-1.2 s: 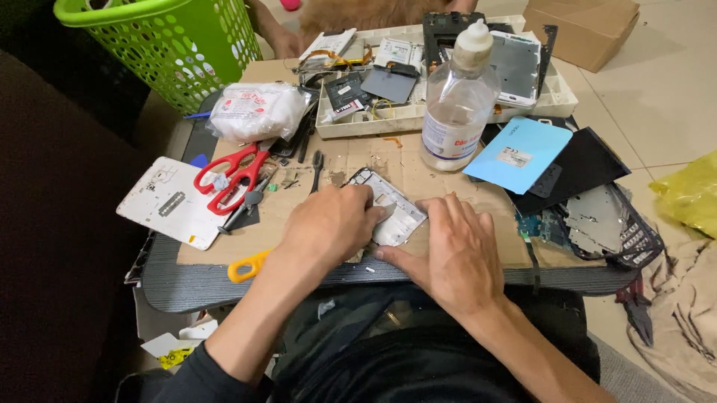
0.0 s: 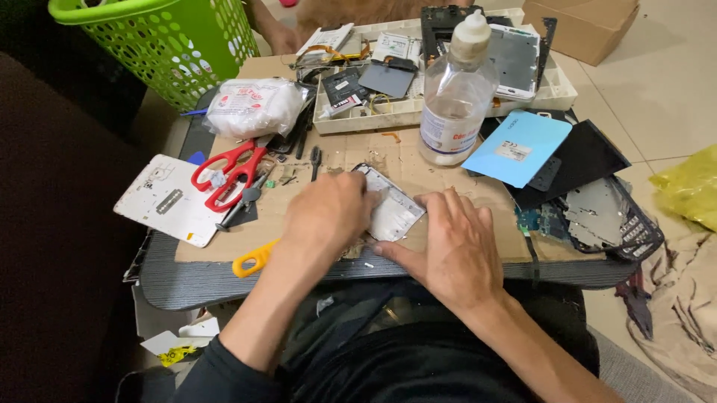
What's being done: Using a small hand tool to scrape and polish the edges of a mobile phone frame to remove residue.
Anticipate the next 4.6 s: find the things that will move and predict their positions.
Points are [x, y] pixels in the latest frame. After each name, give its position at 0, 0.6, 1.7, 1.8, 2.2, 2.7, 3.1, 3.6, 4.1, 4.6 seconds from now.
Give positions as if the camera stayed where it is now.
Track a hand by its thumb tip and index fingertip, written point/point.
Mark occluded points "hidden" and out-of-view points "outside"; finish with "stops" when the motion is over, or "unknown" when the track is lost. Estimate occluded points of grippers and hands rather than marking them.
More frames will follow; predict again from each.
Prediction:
yellow utility knife: [258, 260] [260, 268] [258, 272] [258, 275] [256, 275] [262, 280] [261, 279] [258, 278] [254, 271] [258, 270]
left hand: [372, 196]/[360, 194] [387, 211]/[374, 209] [380, 210]/[369, 210] [377, 208]/[367, 208] [374, 206]/[364, 207] [383, 211]/[372, 212] [373, 204]/[363, 206] [378, 210]/[367, 210] [383, 214]/[369, 212] [378, 210]/[368, 206]

